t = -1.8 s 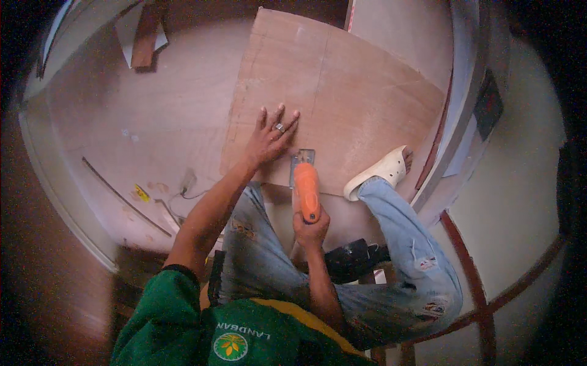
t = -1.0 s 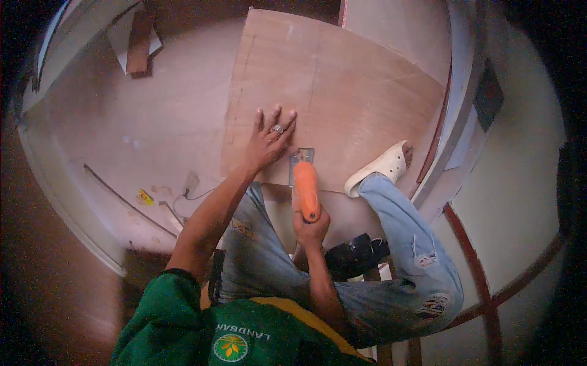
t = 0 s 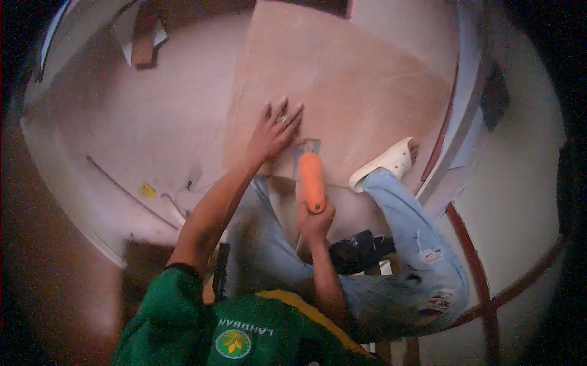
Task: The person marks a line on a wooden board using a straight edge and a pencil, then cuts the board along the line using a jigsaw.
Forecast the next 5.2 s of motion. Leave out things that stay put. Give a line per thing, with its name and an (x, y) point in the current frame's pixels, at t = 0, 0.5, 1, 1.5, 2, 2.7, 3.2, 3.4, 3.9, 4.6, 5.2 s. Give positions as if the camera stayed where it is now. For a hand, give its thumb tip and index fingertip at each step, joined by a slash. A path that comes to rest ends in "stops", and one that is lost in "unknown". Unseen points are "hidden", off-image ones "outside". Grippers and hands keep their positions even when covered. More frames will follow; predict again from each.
orange jigsaw: (311, 178) (329, 180) (334, 182) (329, 179) (318, 178) stops
left hand: (297, 134)/(299, 109) (305, 130)/(313, 113) (316, 129)/(325, 110) (315, 119)/(323, 97) (305, 129)/(314, 103) stops
right hand: (303, 198)/(312, 197) (319, 201)/(337, 199) (333, 196)/(333, 190) (320, 199)/(332, 195) (309, 199)/(317, 195) stops

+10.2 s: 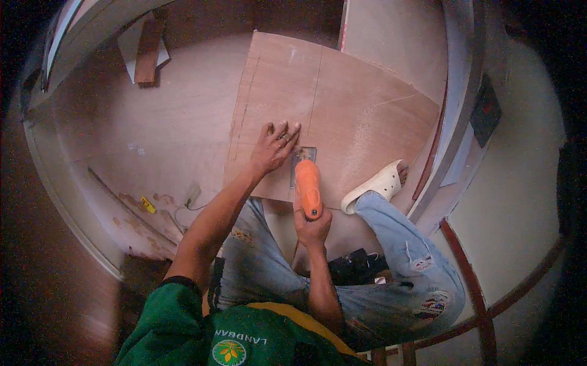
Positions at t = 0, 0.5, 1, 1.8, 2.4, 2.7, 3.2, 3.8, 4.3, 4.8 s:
left hand: (294, 145)/(298, 130) (297, 146)/(300, 131) (295, 145)/(299, 128) (295, 144)/(302, 131) (293, 143)/(302, 129) (292, 143)/(302, 129) (293, 143)/(301, 127) (296, 133)/(295, 107) stops

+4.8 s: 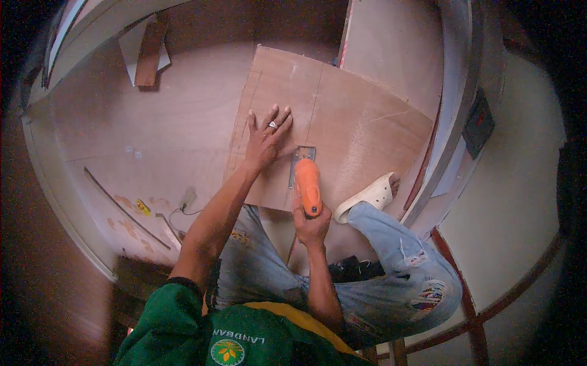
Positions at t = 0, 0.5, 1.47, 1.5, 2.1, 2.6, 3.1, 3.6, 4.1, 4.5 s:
left hand: (293, 142)/(292, 114) (293, 144)/(292, 117) (292, 144)/(292, 120) (292, 144)/(292, 120) (296, 145)/(294, 123) (294, 147)/(292, 125) (298, 145)/(294, 129) (295, 145)/(293, 130) stops

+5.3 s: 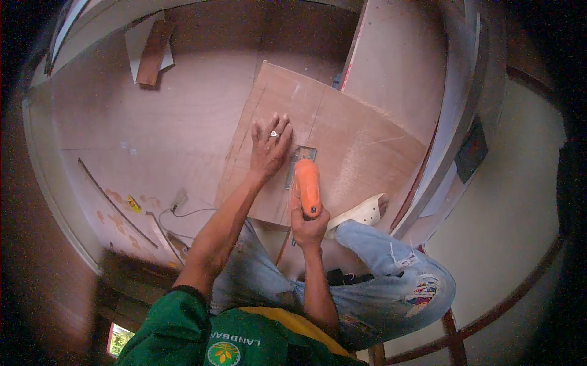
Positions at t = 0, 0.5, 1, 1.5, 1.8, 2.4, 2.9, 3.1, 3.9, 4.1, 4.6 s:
orange jigsaw: (306, 184) (303, 184) (303, 184) (304, 184) (310, 181) (323, 162) (317, 171) (316, 170) (319, 169) stops
left hand: (290, 142)/(290, 125) (286, 141)/(285, 126) (285, 142)/(283, 128) (286, 143)/(283, 128) (273, 117)/(238, 100) (294, 114)/(264, 104) (295, 133)/(259, 98) (299, 136)/(258, 98) (304, 136)/(261, 98) stops
right hand: (295, 207)/(304, 202) (293, 205)/(298, 203) (293, 206)/(299, 205) (294, 206)/(301, 205) (299, 199)/(309, 201) (320, 177)/(319, 181) (308, 189)/(313, 190) (307, 188)/(313, 188) (309, 189)/(314, 187) stops

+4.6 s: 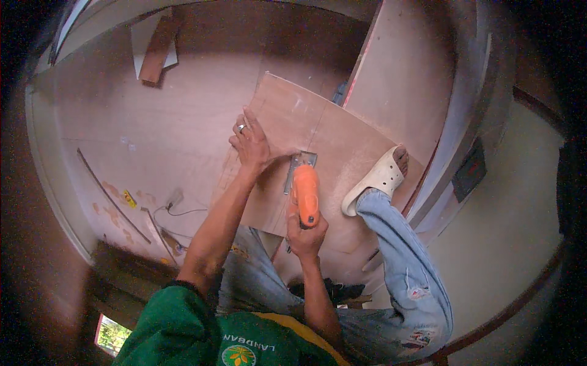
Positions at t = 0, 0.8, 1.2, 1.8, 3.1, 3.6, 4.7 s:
left hand: (292, 147)/(243, 106) (290, 146)/(242, 105) (293, 145)/(242, 108) (278, 133)/(240, 107) (295, 140)/(243, 111) (290, 136)/(242, 109) (299, 138)/(259, 89)
right hand: (293, 215)/(299, 211) (293, 213)/(299, 209) (293, 210)/(298, 206) (294, 207)/(300, 208) (297, 204)/(302, 207) (298, 203)/(304, 202) (301, 202)/(307, 201)

